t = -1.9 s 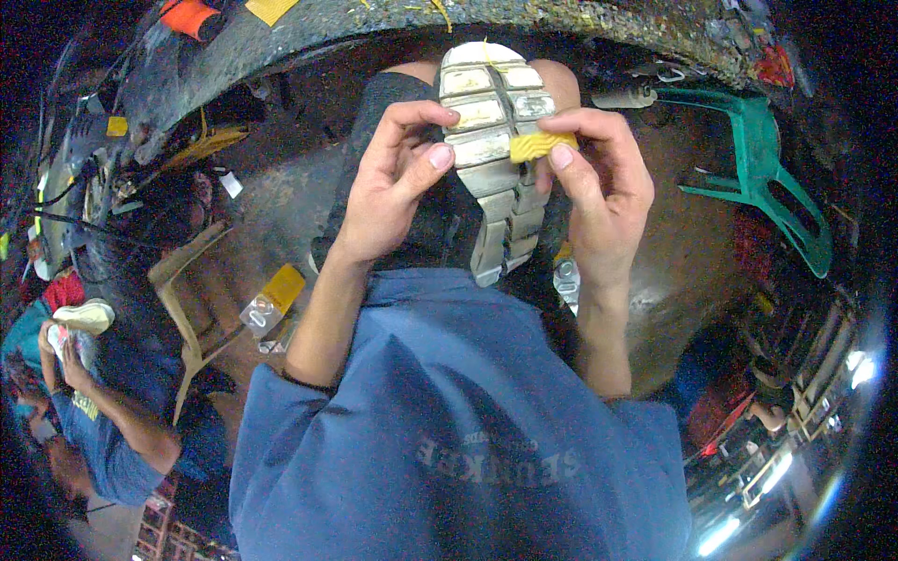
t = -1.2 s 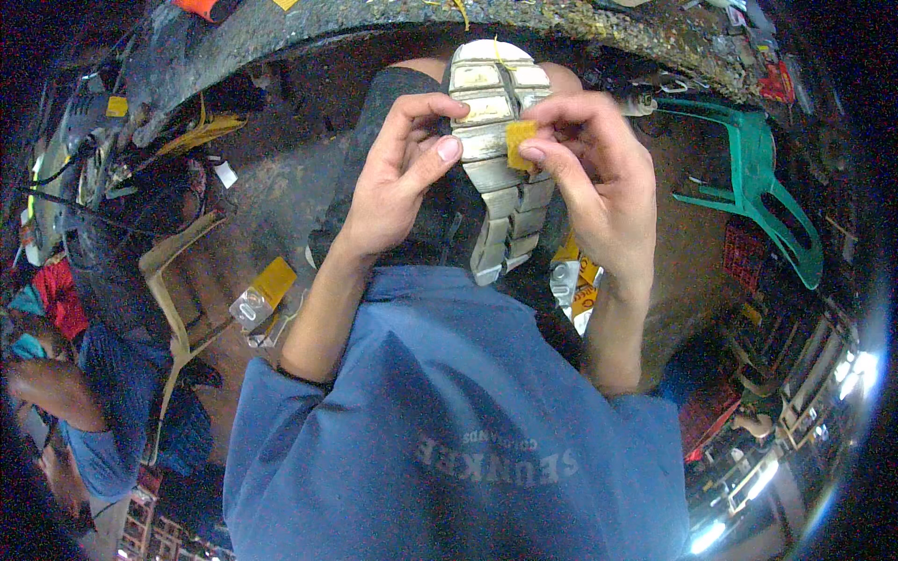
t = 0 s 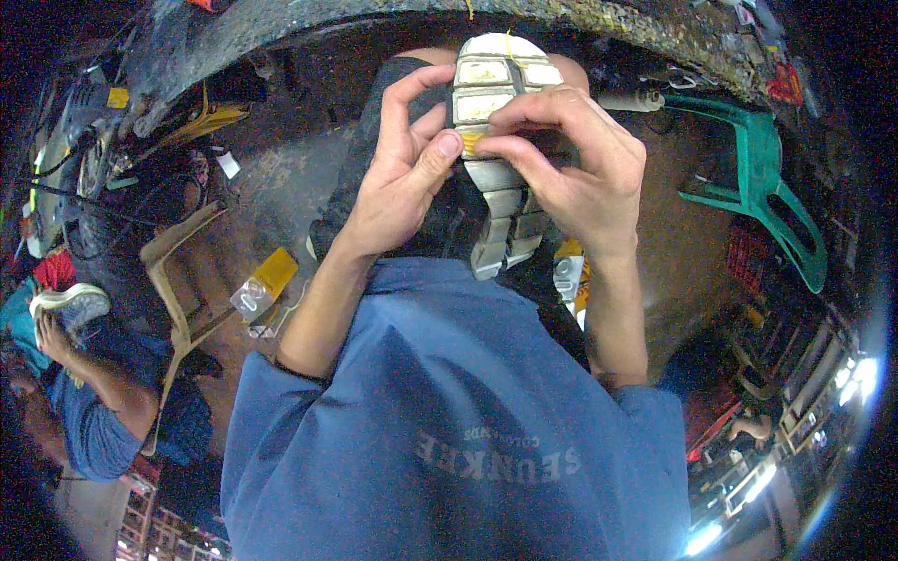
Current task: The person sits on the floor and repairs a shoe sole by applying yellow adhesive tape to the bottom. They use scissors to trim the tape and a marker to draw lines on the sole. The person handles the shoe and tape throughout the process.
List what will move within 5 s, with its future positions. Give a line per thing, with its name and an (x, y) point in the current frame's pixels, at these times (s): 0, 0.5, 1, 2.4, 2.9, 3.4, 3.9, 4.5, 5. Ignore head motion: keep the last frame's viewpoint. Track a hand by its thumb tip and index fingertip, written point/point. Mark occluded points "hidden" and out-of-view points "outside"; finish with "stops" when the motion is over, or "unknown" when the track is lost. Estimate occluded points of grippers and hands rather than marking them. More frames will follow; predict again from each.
dark sneaker with white sole: (502, 154) (504, 149) (500, 149) (460, 166) (475, 161) (483, 159) (494, 159) stops
small yellow tread patch: (474, 143) (488, 140) (485, 137) (539, 122) (574, 126) (524, 128) (535, 130) (519, 132) (523, 129)
left hand: (459, 132)/(442, 66) (469, 137)/(439, 66) (470, 141)/(434, 65) (392, 21)/(415, 25) (476, 63)/(480, 44) (477, 71)/(486, 51) (512, 140)/(500, 53) (510, 137)/(487, 57) (506, 142)/(486, 58)
right hand: (487, 147)/(505, 118) (524, 159)/(537, 127) (520, 151)/(532, 127) (549, 142)/(549, 96) (581, 129)/(598, 115) (551, 116)/(559, 104) (566, 121)/(565, 123) (540, 129)/(548, 129) (535, 139)/(545, 118)

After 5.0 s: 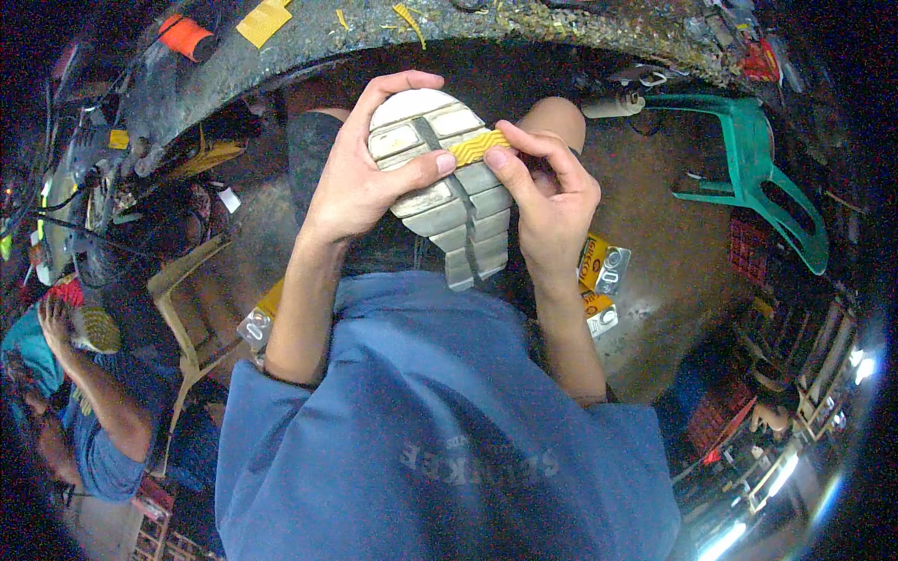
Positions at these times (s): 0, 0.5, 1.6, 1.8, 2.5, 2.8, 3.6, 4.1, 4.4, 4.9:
dark sneaker with white sole: (449, 182) (448, 183) (455, 194) (441, 199) (371, 144) (461, 83) (758, 117) hidden hidden hidden
small yellow tread patch: (477, 147) (478, 147) (757, 43) hidden hidden hidden hidden hidden hidden hidden
left hand: (458, 162)/(436, 84) (444, 143)/(431, 83) (464, 144)/(459, 114) (439, 156)/(425, 125) (358, 109)/(333, 76) (404, 22)/outside unknown
right hand: (492, 155)/(501, 133) (492, 156)/(502, 137) (757, 68)/(754, 58) unknown

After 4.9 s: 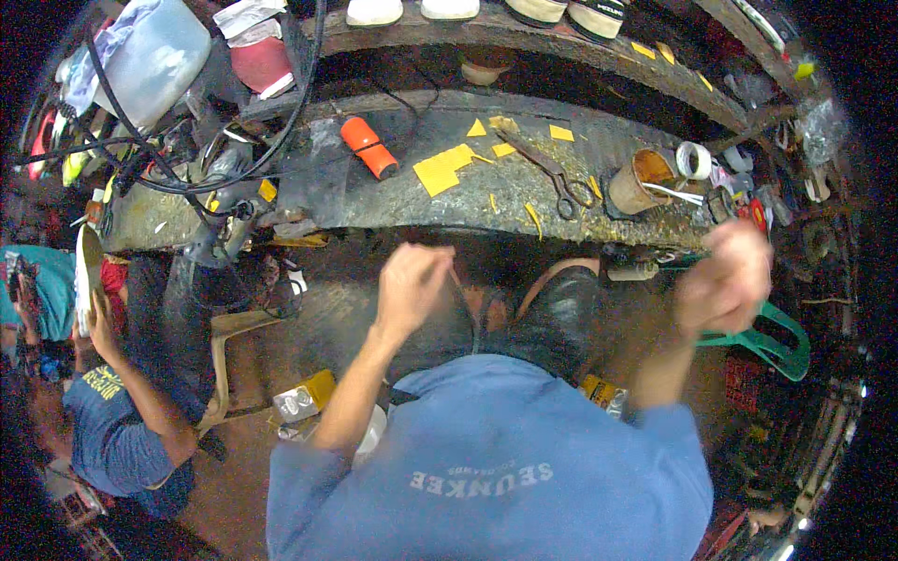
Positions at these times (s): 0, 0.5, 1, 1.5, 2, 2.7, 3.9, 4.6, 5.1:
large yellow tread sheet: (442, 170) (439, 161) (541, 286) (575, 319) (582, 308) (592, 292) (657, 254) (664, 207) (664, 207)
small yellow rectangular offcut: (561, 133) (561, 133) (561, 133) (561, 133) (561, 133) (561, 133) (561, 133) (552, 130) (543, 147)
left hand: (445, 264)/(446, 256) (437, 180)/(416, 153) (530, 292)/(524, 266) (463, 147)/(457, 141) (492, 201)/(480, 196) (515, 211)/(512, 206) (468, 126)/(461, 117) (490, 147)/(475, 134) (487, 147)/(475, 138)
right hand: (725, 230)/(722, 218) (523, 331)/(522, 317) (559, 296)/(556, 284) (601, 309)/(587, 315) (522, 220)/(530, 212) (598, 241)/(600, 241) (685, 197)/(665, 216) (557, 131)/(561, 123) (543, 156)/(550, 150)

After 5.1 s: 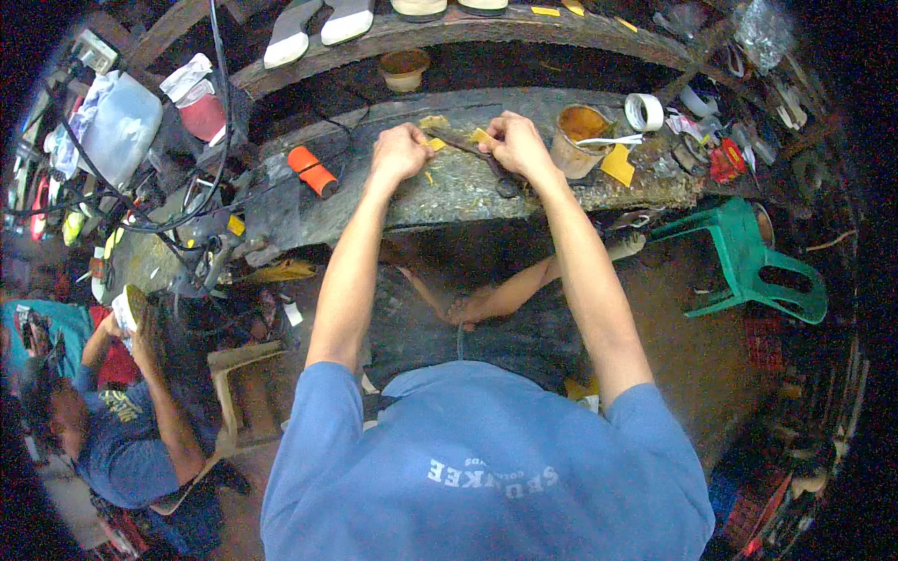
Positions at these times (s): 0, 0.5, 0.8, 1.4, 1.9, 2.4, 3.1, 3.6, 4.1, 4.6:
bunch of yellow scraps: (432, 143) (402, 157) (398, 153) (496, 273) (520, 261) (526, 275) hidden hidden (511, 229) (536, 314)
left hand: (428, 149)/(416, 143) (399, 167)/(391, 154) (397, 164)/(385, 158) (498, 287)/(489, 277) (511, 281)/(514, 261) (421, 179)/(424, 169) (428, 178)/(421, 171) (425, 172)/(417, 165) (447, 237)/(455, 229) (519, 287)/(535, 295)
right hand: (483, 145)/(489, 138) (472, 138)/(476, 132) (477, 130)/(482, 119) (511, 257)/(492, 268) (534, 253)/(515, 257) (528, 247)/(520, 265) (479, 202)/(478, 198) (459, 210)/(460, 201) (489, 228)/(496, 223) (520, 298)/(525, 297)

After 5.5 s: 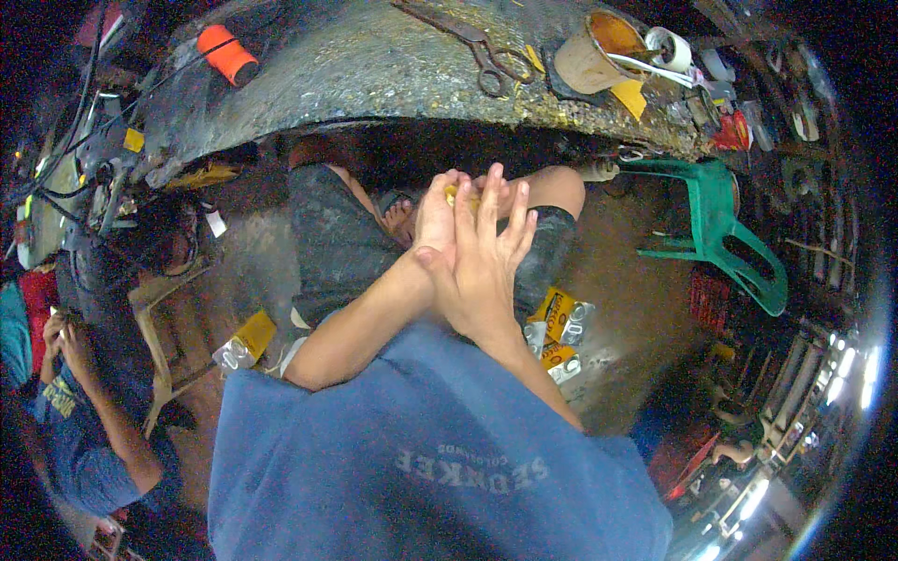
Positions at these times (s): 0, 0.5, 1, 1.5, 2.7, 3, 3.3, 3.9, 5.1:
metal scissors: (473, 38) (473, 38) (473, 38) (473, 38) (473, 38) (470, 38) (441, 43) (442, 56) (442, 56)
bunch of yellow scraps: (460, 196) (447, 233) (445, 235) (429, 210) (473, 101) (459, 88) (440, 73) hidden (443, 211)
left hand: (448, 170)/(464, 182) (427, 158)/(424, 197) (437, 157)/(429, 190) (430, 153)/(430, 185) (495, 92)/(498, 83) (488, 72)/(497, 67) (446, 65)/(454, 59) (483, 39)/(478, 30) (445, 169)/(446, 180)
right hand: (419, 246)/(469, 183) (539, 68)/(539, 67) (527, 56)/(541, 61) (483, 147)/(488, 143) (553, 68)/(559, 71) (561, 86)/(566, 82) (529, 83)/(526, 71) (533, 85)/(535, 77) (444, 233)/(464, 195)

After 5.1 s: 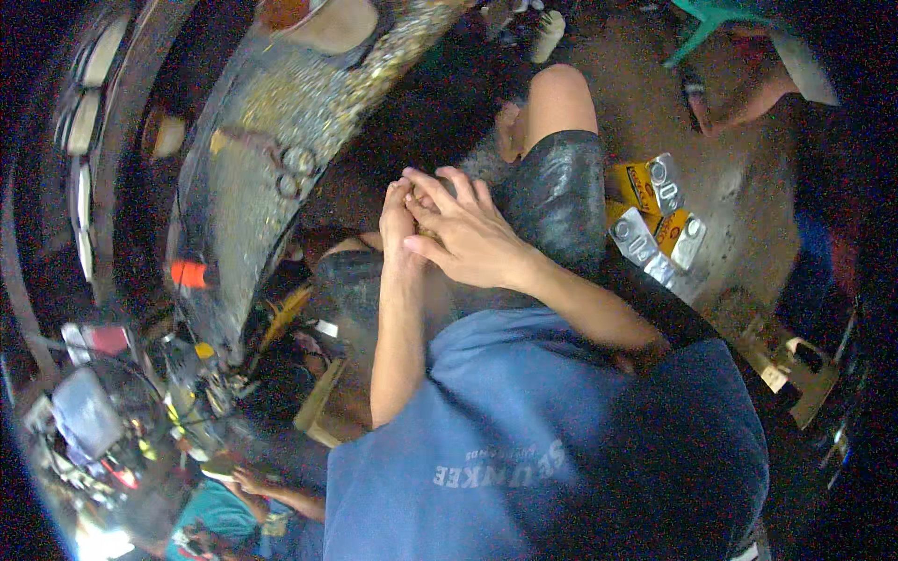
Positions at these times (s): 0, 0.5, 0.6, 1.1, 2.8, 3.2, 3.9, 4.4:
left hand: (399, 180)/(407, 187) (431, 86)/(451, 78) (421, 86)/(441, 78) (391, 82)/(409, 77) (410, 131)/(441, 113) (438, 202)/(408, 160) (391, 187)/(399, 170) (382, 224)/(391, 208)
right hand: (418, 244)/(411, 197) (451, 115)/(468, 110) (456, 122)/(471, 126) (444, 164)/(437, 163) (420, 140)/(422, 139) (451, 195)/(431, 165) (439, 178)/(436, 163) outside

